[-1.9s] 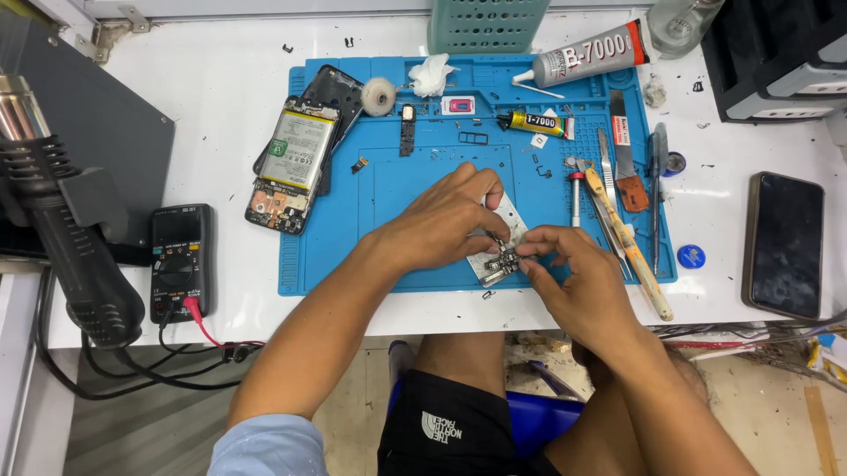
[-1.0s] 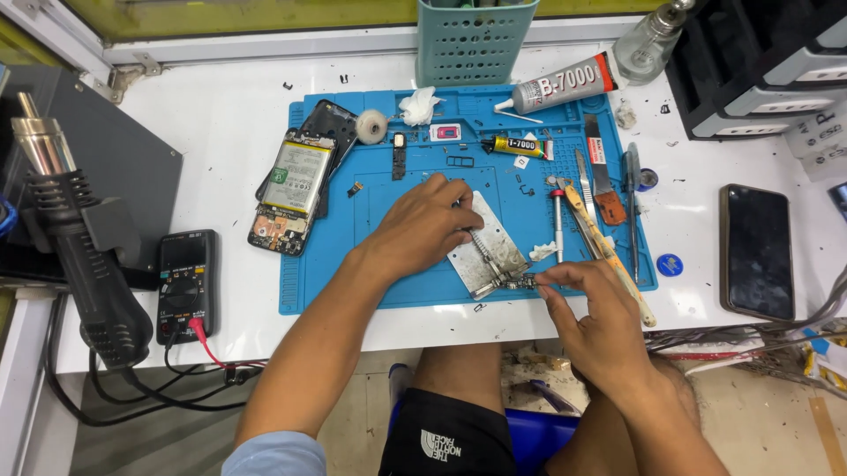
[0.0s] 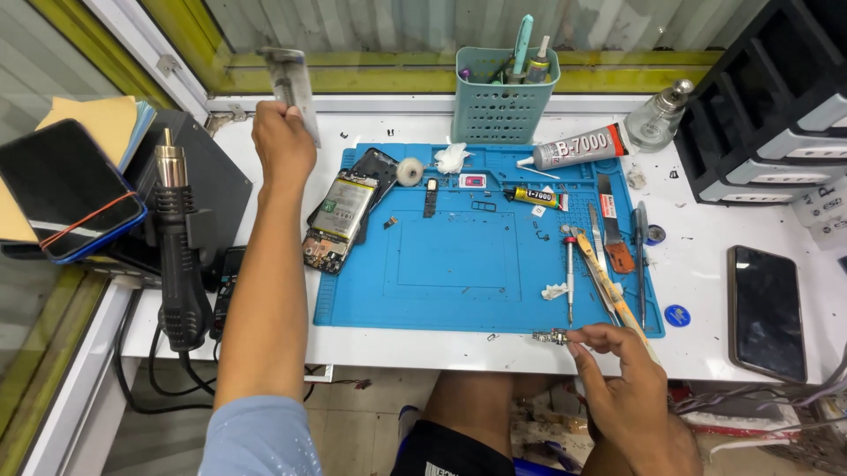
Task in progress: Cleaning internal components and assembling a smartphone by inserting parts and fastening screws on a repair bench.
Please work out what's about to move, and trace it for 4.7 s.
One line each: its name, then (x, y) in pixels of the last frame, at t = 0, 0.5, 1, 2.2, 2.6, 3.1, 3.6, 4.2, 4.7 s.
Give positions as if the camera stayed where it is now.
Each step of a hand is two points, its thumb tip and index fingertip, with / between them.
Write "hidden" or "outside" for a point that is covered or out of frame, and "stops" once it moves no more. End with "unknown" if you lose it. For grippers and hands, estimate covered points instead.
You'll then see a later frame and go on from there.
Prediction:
metal circuit board holder: (292, 93) (290, 94) (296, 94) (310, 106) stops
small charging port board: (551, 337) (545, 329) (538, 324) (515, 301) (517, 299) (519, 314) stops
opened smartphone with exposed battery: (339, 221) (339, 221) (339, 221) (347, 221) (346, 223) (422, 262) (488, 285) (546, 222) (494, 197)
left hand: (287, 109)/(289, 113) (290, 111)/(280, 103) (291, 107)/(288, 104) (373, 257)/(328, 218) (354, 258)/(316, 212) (390, 296)/(416, 232) (445, 271)/(502, 247) (533, 234)/(557, 220) (494, 191)/(535, 181)
right hand: (576, 347)/(587, 330) (568, 340)/(575, 326) (562, 336)/(571, 324) (537, 307)/(543, 292) (539, 306)/(546, 295) (541, 315)/(547, 302) (539, 313)/(552, 280) (583, 276)/(576, 260) (534, 319)/(524, 292)

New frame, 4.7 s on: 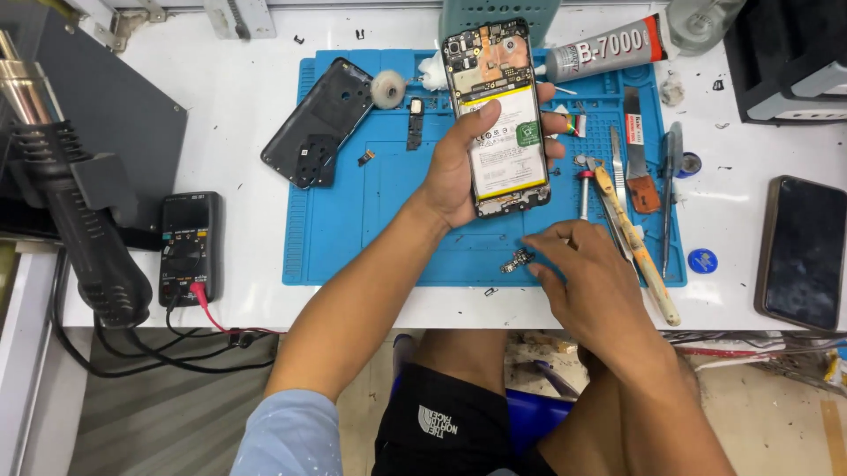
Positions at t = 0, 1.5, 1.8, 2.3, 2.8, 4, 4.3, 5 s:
small charging port board: (516, 262) (519, 262) (519, 262) (519, 262) (518, 265) (546, 271) (530, 276) (464, 279)
opened smartphone with exposed battery: (496, 119) (413, 225) (415, 225) (403, 240) stops
yellow toothbrush: hidden (680, 198) (821, 20) outside outside (618, 243) (587, 265) (517, 303)
left hand: (495, 110)/(551, 93) (428, 263)/(386, 203) (431, 258)/(385, 204) (466, 268)/(449, 227) (500, 278)/(498, 272) (569, 307)/(551, 280) (536, 291)/(536, 284) (464, 304)/(474, 290)
right hand: (537, 268)/(527, 237) (698, 231)/(701, 222) (839, 38)/(841, 34) (806, 28)/(795, 27) (800, 23)/(807, 33) (567, 274)/(585, 276) (587, 316)/(569, 286) (549, 339)/(533, 313)

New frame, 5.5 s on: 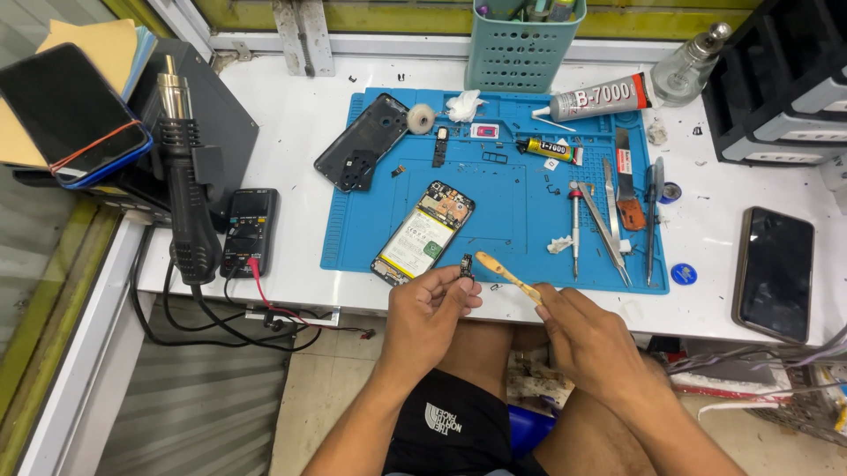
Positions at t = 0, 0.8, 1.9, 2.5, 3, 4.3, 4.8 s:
small charging port board: (466, 267) (474, 269) (470, 273) (487, 274) (488, 275) (494, 271) (532, 281)
yellow toothbrush: (525, 288) (514, 302) (539, 288) (538, 296) (535, 302) (633, 190) (626, 200)
left hand: (468, 282)/(468, 271) (468, 287)/(479, 278) (466, 288)/(470, 270) (477, 281)/(490, 317) (480, 282)/(493, 315) (503, 283)/(499, 259) (532, 295)/(531, 258)
right hand: (549, 312)/(534, 288) (536, 324)/(522, 299) (553, 312)/(538, 291) (554, 321)/(539, 336) (557, 327)/(545, 300) (654, 205)/(658, 189) (549, 274)/(541, 275)

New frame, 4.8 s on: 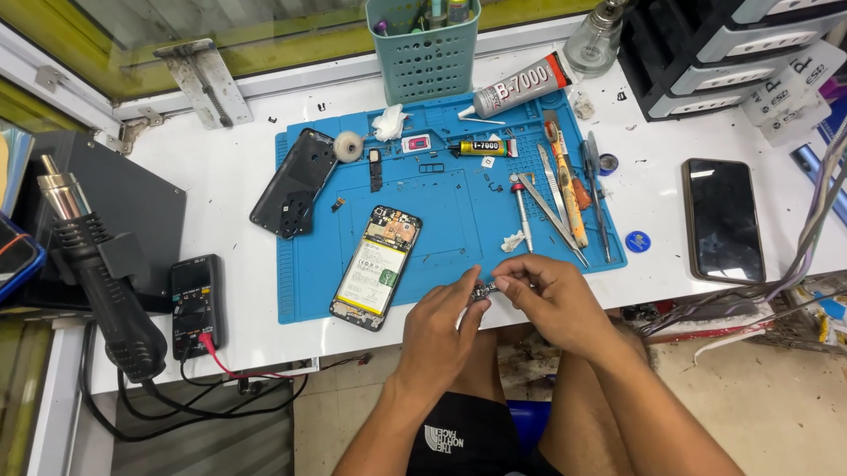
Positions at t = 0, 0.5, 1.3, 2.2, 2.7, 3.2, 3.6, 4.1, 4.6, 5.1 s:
small charging port board: (486, 288) (523, 284) (552, 291) (552, 260) (519, 296) (521, 306) (522, 312) (534, 300) stops
opened smartphone with exposed battery: (376, 267) (381, 261) (379, 262) (486, 286) (461, 250) (454, 250) (444, 254) (447, 270) (452, 278) (451, 285)
left hand: (486, 305)/(477, 267) (412, 283)/(366, 243) (403, 290)/(351, 239) (486, 294)/(486, 264) (461, 260)/(479, 218) (445, 254)/(462, 213) (442, 266)/(440, 214) (451, 291)/(445, 230) (474, 310)/(457, 237) (475, 314)/(465, 242)
right hand: (498, 280)/(492, 281) (543, 294)/(535, 284) (575, 298)/(565, 287) (574, 268)/(576, 256) (541, 302)/(536, 286) (536, 315)/(537, 305) (535, 326)/(529, 301) (539, 315)/(549, 294) (532, 309)/(543, 293) (537, 309)/(541, 299)

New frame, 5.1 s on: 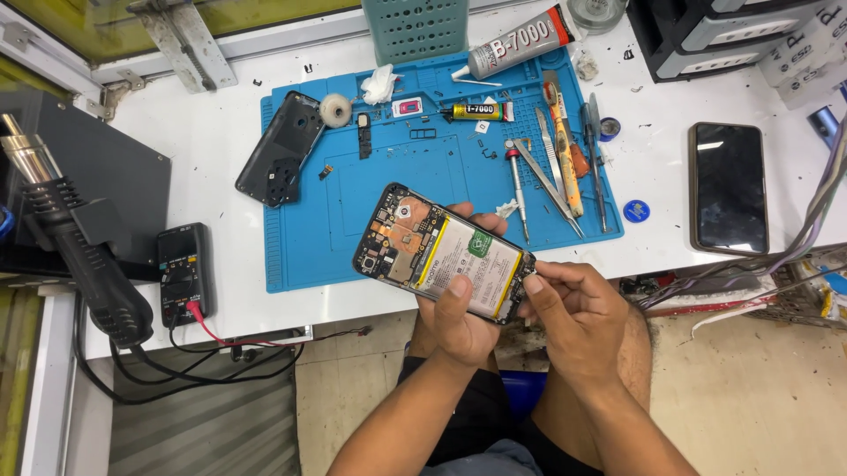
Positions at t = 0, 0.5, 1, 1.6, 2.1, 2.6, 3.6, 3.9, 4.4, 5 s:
small charging port board: (524, 274) (523, 286) (525, 281) (508, 290) (505, 290) (501, 279) (439, 217) stops
opened smartphone with exposed battery: (443, 254) (444, 255) (461, 238) (451, 235) (450, 237) (447, 250) (385, 230) stops
red-capped screwdriver and silver tweezers: (532, 189) (532, 189) (532, 189) (532, 189) (532, 189) (532, 189) (532, 189) (532, 189) (529, 174) (516, 164)
left hand: (465, 283)/(456, 208) (466, 268)/(468, 211) (522, 306)/(506, 236) (506, 310)/(489, 243) (501, 310)/(494, 245) (460, 312)/(423, 228) (424, 255)/(408, 197) (433, 251)/(412, 193) (521, 175)/(505, 185) (515, 134)/(522, 140)
right hand: (532, 279)/(536, 269) (535, 280)/(527, 273) (528, 276)/(521, 278) (515, 271)/(509, 288) (515, 274)/(506, 286) (508, 252)/(497, 267) (511, 270)/(497, 260) (513, 273)/(497, 265) (549, 183)/(547, 178) (530, 162)/(525, 155)

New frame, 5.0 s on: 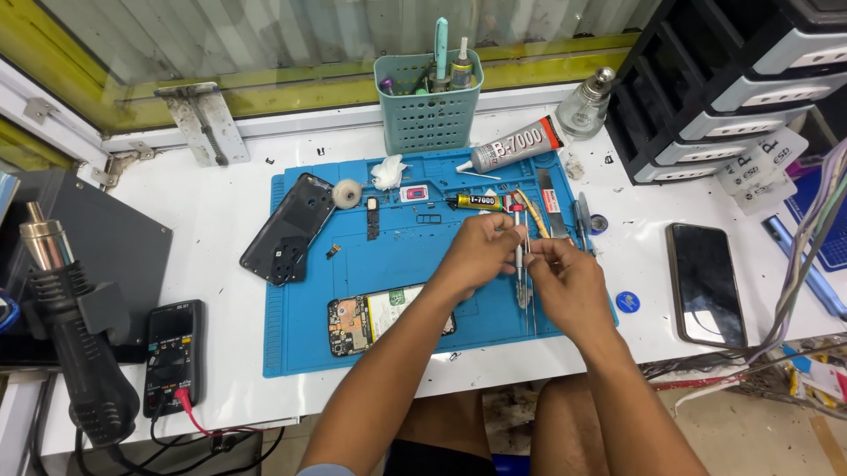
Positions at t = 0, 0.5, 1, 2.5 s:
yellow toothbrush: (536, 219) (553, 247) (555, 248) (390, 22)
red-capped screwdriver and silver tweezers: (521, 258) (390, 1) (415, 57) (420, 68)
dark gray slim hand tool: (584, 222) (584, 222) (584, 222) (598, 248)
left hand: (521, 231)/(526, 236) outside/(415, 7) (422, 51)/(413, 41) (389, 7)/(384, 15)
right hand: (535, 258)/(530, 250) (581, 247)/(582, 241) (580, 258)/(579, 247) (613, 246)/(616, 235)

